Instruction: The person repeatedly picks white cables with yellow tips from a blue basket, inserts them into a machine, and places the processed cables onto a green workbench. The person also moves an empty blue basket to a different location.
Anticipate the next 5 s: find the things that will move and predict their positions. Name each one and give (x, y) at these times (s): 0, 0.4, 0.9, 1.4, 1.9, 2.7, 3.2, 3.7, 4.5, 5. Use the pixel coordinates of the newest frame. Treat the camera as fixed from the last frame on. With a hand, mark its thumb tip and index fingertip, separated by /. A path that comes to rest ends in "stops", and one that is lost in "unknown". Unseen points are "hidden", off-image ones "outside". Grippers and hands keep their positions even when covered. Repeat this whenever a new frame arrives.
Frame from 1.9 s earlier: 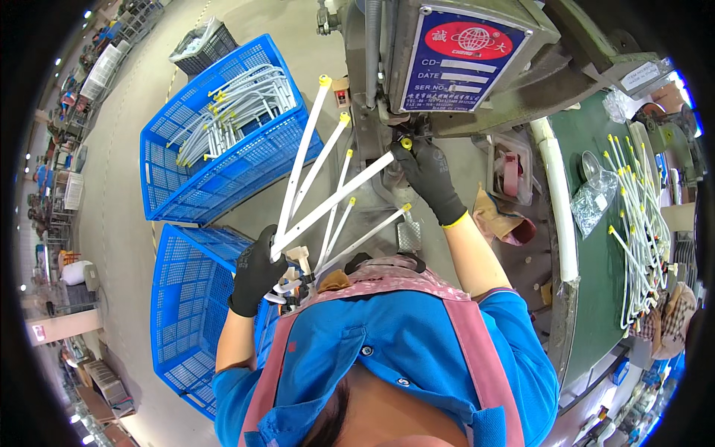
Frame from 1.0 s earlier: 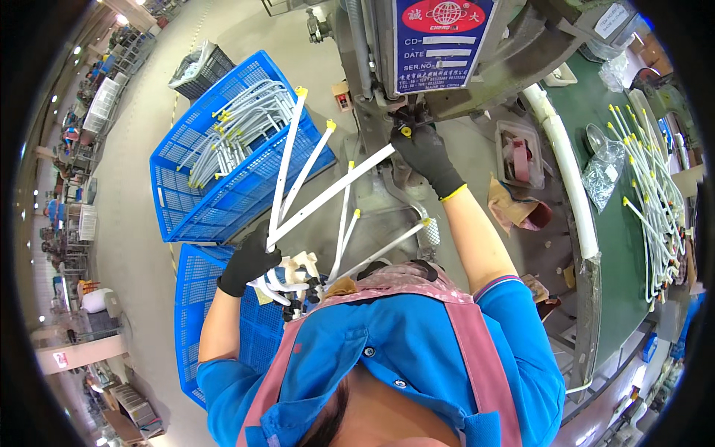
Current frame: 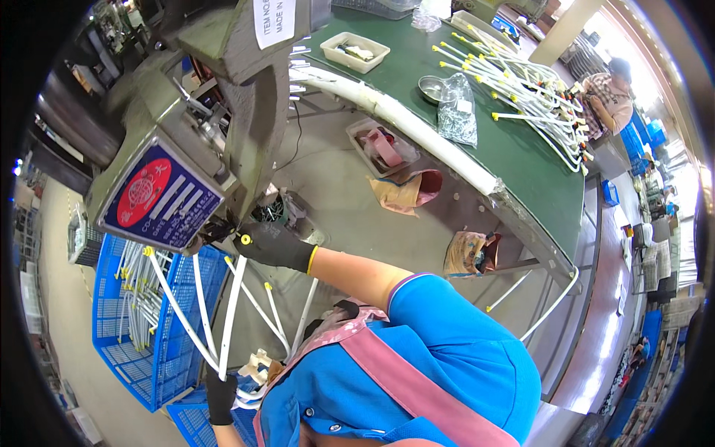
bundle of white U-shaped tubes with yellow tips and plastic clips: (229, 330) (224, 329) (227, 330) (225, 333) (226, 336) (235, 345) (237, 352) (260, 356) (243, 340) (245, 339)
left hand: (229, 378)/(215, 354) (223, 385)/(215, 368) (226, 381)/(208, 361) (223, 386)/(205, 367) (224, 389)/(207, 369) (235, 384)/(206, 368) (241, 392)/(212, 375) (274, 394)/(236, 383) (244, 380)/(219, 361) (251, 374)/(221, 355)
right hand: (239, 246)/(245, 239) (238, 244)/(246, 241) (232, 245)/(237, 234) (224, 238)/(233, 230) (224, 239)/(227, 225) (247, 241)/(239, 232) (242, 241)/(247, 243) (242, 235)/(246, 243) (238, 236)/(247, 239) (250, 239)/(255, 228)

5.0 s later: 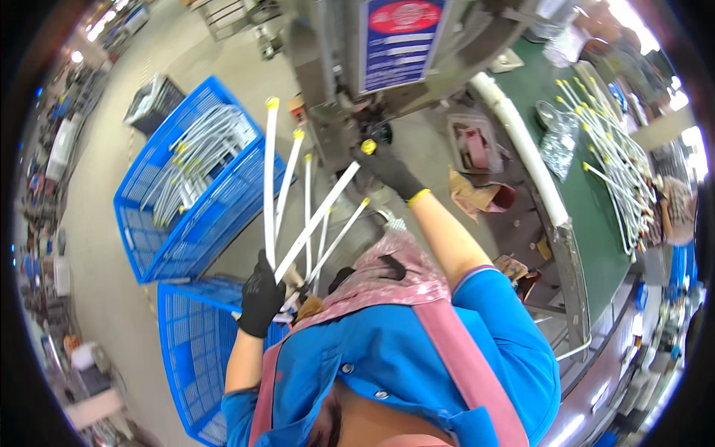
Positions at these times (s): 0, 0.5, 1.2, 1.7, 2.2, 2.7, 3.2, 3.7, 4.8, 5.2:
bundle of white U-shaped tubes with yellow tips and plastic clips: (296, 244) (297, 245) (281, 257) (367, 308) (533, 285) (648, 195) (650, 168) (644, 181) (636, 115) (650, 148)
left hand: (279, 283)/(261, 249) (280, 282)/(260, 250) (259, 312)/(245, 286) (342, 332)/(352, 308) (535, 290)/(558, 279) (582, 215)/(593, 202) (554, 171)/(548, 150) (571, 175)/(571, 171) (589, 170)/(584, 149) (605, 199)/(605, 181)
right hand: (353, 154)/(358, 149) (385, 187)/(383, 188) (380, 245)/(375, 241) (404, 315)/(391, 290) (518, 307)/(524, 277) (623, 283)/(627, 266) (644, 270)/(644, 266) (646, 267)/(642, 260) (638, 178)/(636, 170) (643, 231)/(634, 213)

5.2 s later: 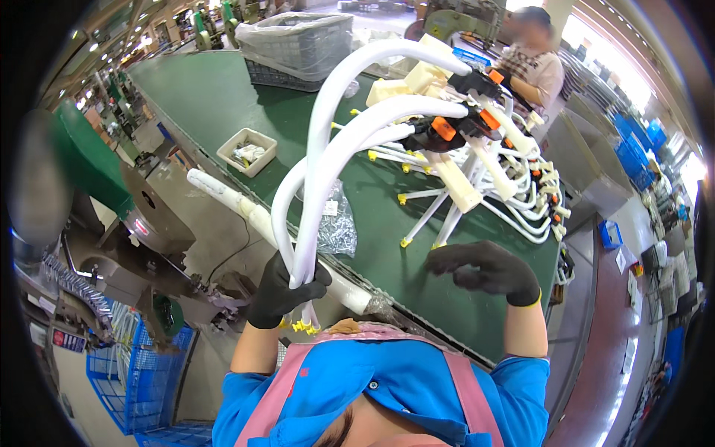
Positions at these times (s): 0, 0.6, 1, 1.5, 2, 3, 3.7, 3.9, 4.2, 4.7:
bundle of white U-shaped tubes with yellow tips and plastic clips: (408, 117) (580, 281) (589, 288) (574, 110) (484, 96) (447, 146) hidden hidden hidden hidden
left hand: (322, 292)/(317, 263) (428, 367)/(462, 337) (438, 372)/(477, 354) (430, 264)/(462, 216) (411, 139)/(429, 123) (396, 265)/(403, 255) outside outside outside outside
right hand: (457, 277)/(436, 250) (649, 294)/(595, 271) (647, 323)/(631, 282) unknown

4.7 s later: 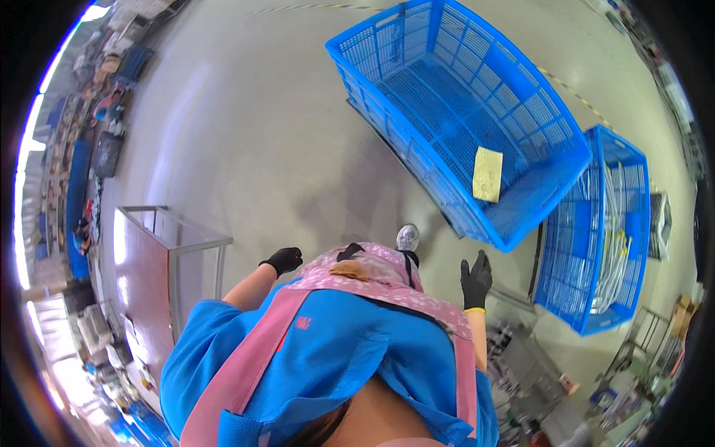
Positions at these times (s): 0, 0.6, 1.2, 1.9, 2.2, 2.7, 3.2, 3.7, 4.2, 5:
empty blue basket with yellow note: (458, 123) (456, 111) (441, 74) (429, 44) (406, 38) (394, 40) (354, 55) (304, 88) (308, 94) (286, 112)
left hand: (300, 259)/(298, 261) (325, 326)/(322, 324) (328, 265)/(327, 264) (367, 184)/(368, 180) (377, 224)/(375, 224) (398, 249)/(393, 253) (379, 252)/(377, 255) (375, 251)/(373, 255) (383, 181)/(369, 187) (341, 217)/(336, 218)
right hand: (465, 261)/(481, 251) (461, 209)/(469, 205) (432, 147)/(441, 152) (499, 129)/(492, 121) (473, 115)/(469, 113) (438, 114)/(433, 109) (374, 123)/(377, 123) (293, 160)/(297, 156) (421, 76)/(416, 78) (413, 90)/(407, 93)

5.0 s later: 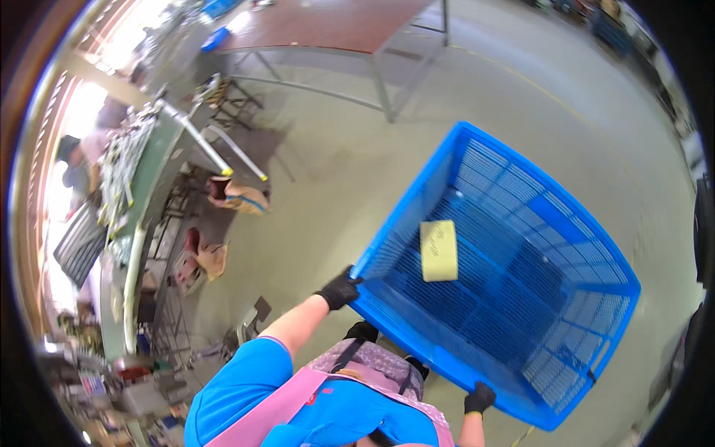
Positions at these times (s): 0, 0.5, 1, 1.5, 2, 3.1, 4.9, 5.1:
empty blue basket with yellow note: (497, 274) (468, 283) (454, 314) (454, 323) (473, 293) (403, 175) stops
left hand: (357, 291)/(360, 282) (323, 312)/(332, 290) (327, 334)/(336, 323) (345, 357)/(356, 339) outside outside outside outside
right hand: (474, 395)/(475, 387) (431, 413)/(440, 403) outside outside (475, 443)/(481, 429) outside (285, 424)/(290, 417) (261, 437)/(263, 431)

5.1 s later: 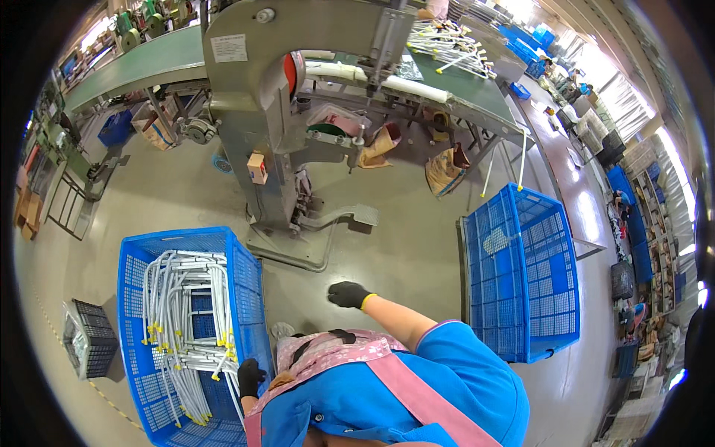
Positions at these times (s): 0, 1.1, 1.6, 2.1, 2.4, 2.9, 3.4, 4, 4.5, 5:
bundle of white U-shaped tubes with yellow tips and black bands: hidden (209, 277) (207, 271) (198, 270) (154, 274) (163, 287) (187, 294) (220, 257) (288, 270) (384, 263)
left hand: (256, 363)/(258, 362) (234, 264)/(237, 269) (240, 255)/(237, 258) (239, 262)/(228, 266) (185, 276)/(185, 276) (177, 303)/(176, 303) (153, 330)/(150, 311) (224, 326)/(201, 308) (368, 365)/(337, 366) (432, 339)/(418, 340)
right hand: (327, 300)/(331, 297) (256, 239)/(251, 223) (254, 239)/(248, 222) (254, 239)/(248, 223) (258, 242)/(253, 226) (251, 253)/(242, 234) (254, 249)/(256, 252) (233, 230)/(210, 247) (335, 242)/(284, 261) (386, 202)/(379, 220)

